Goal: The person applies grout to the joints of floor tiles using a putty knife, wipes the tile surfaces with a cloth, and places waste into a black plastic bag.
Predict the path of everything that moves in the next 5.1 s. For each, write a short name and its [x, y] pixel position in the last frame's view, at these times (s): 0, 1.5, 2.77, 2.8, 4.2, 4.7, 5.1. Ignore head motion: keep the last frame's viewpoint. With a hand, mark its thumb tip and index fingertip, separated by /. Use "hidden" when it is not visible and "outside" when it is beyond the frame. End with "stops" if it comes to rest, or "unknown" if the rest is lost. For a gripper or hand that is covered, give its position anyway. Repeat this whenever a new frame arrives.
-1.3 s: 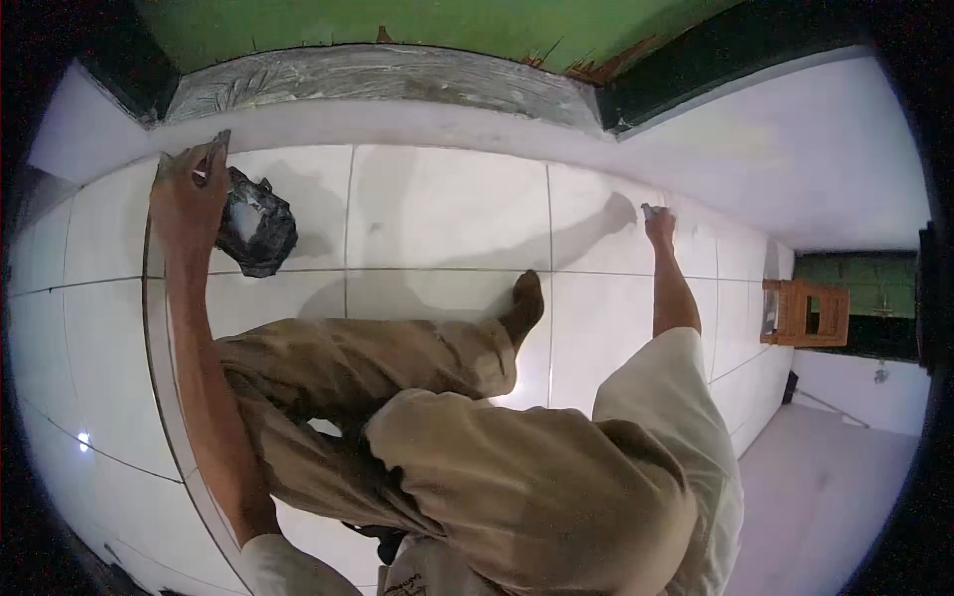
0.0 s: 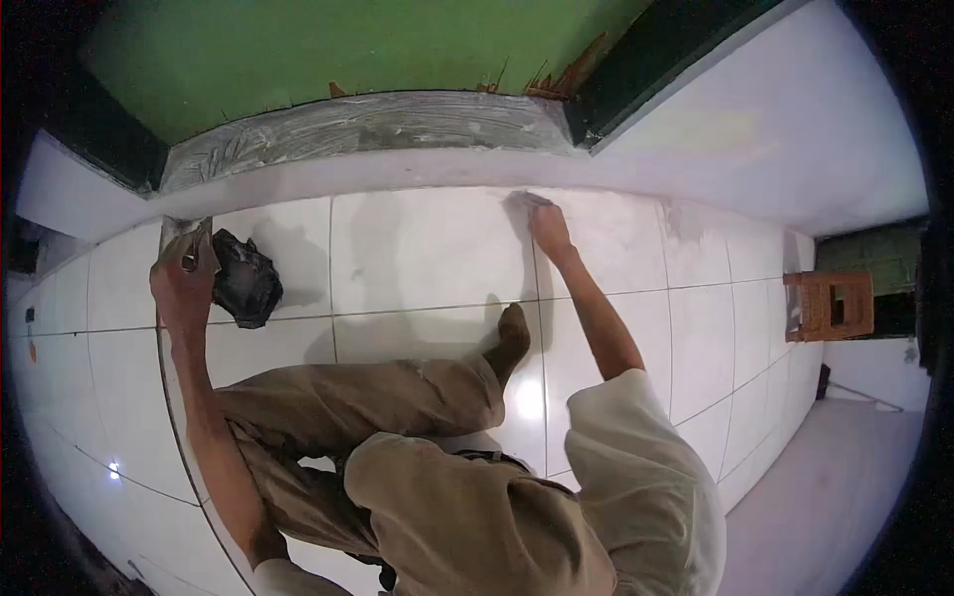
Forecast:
metal putty knife: [200, 241] [209, 237] [207, 244] [210, 241] [231, 240] [235, 240] [238, 234]
small grey-blue cloth: [534, 203] [516, 200] [485, 202] [509, 195] [483, 194] [465, 189] [461, 206]
left hand: [203, 245]/[197, 241] [213, 239]/[206, 228] [208, 243]/[204, 238] [209, 242]/[205, 237] [232, 247]/[228, 236] stops
right hand: [536, 217]/[532, 210] [520, 217]/[504, 200] [485, 215]/[484, 212] [495, 214]/[494, 212] [487, 206]/[488, 199] [467, 204]/[456, 190] [458, 221]/[447, 210]

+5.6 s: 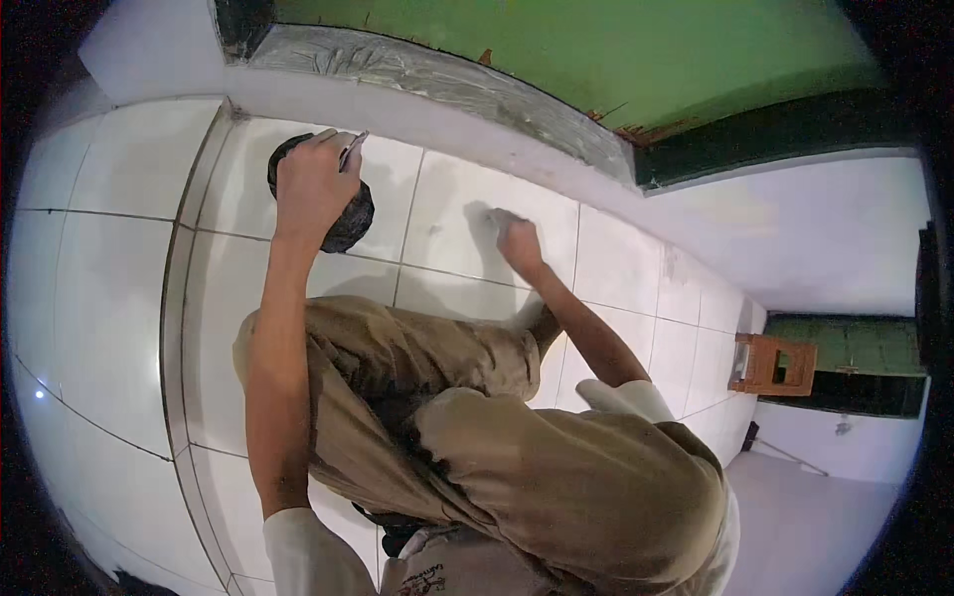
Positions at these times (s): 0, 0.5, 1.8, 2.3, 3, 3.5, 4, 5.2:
metal putty knife: [353, 148] [337, 157] [361, 151] [361, 151] [358, 156] [359, 159] [366, 157] [419, 207]
small grey-blue cloth: [502, 221] [512, 196] [478, 225] [467, 220] [449, 228] [445, 224] [434, 219] [476, 221]
left hand: [352, 153]/[341, 152] [351, 157]/[342, 154] [363, 156]/[352, 153] [373, 151]/[363, 144] [358, 160]/[346, 160] [363, 160]/[350, 162] [365, 162]/[356, 162] [416, 204]/[405, 202]
right hand: [503, 227]/[497, 211] [524, 212]/[518, 195] [480, 241]/[482, 228] [478, 237]/[475, 222] [449, 244]/[450, 240] [455, 229]/[440, 214] [431, 228]/[424, 218] [479, 221]/[482, 216]

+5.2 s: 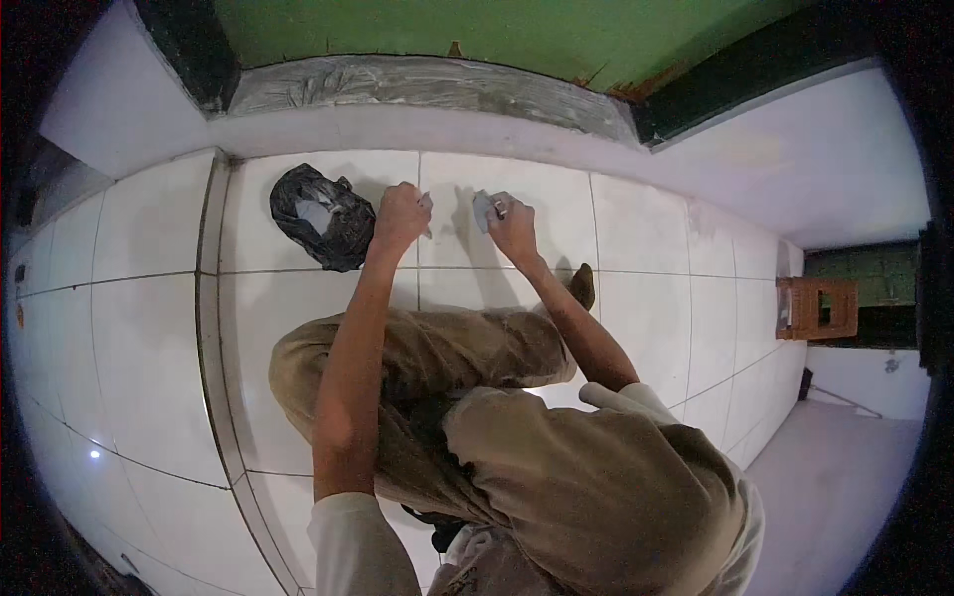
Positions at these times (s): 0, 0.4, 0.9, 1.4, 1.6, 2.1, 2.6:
metal putty knife: [425, 209] [429, 221] [445, 229] [408, 195] [351, 193] [297, 199] [259, 233]
small grey-blue cloth: [484, 210] [490, 234] [471, 232] [435, 205] [378, 198] [339, 184] [433, 216]
left hand: [420, 206]/[410, 206] [431, 220]/[422, 222] [447, 220]/[439, 226] [420, 190]/[411, 204] [356, 189]/[359, 195] [296, 191]/[296, 196] [262, 227]/[259, 232]
right hand: [487, 210]/[490, 204] [485, 236]/[496, 232] [465, 232]/[477, 228] [443, 202]/[448, 206] [384, 192]/[387, 197] [334, 202]/[340, 195] [455, 217]/[453, 211]

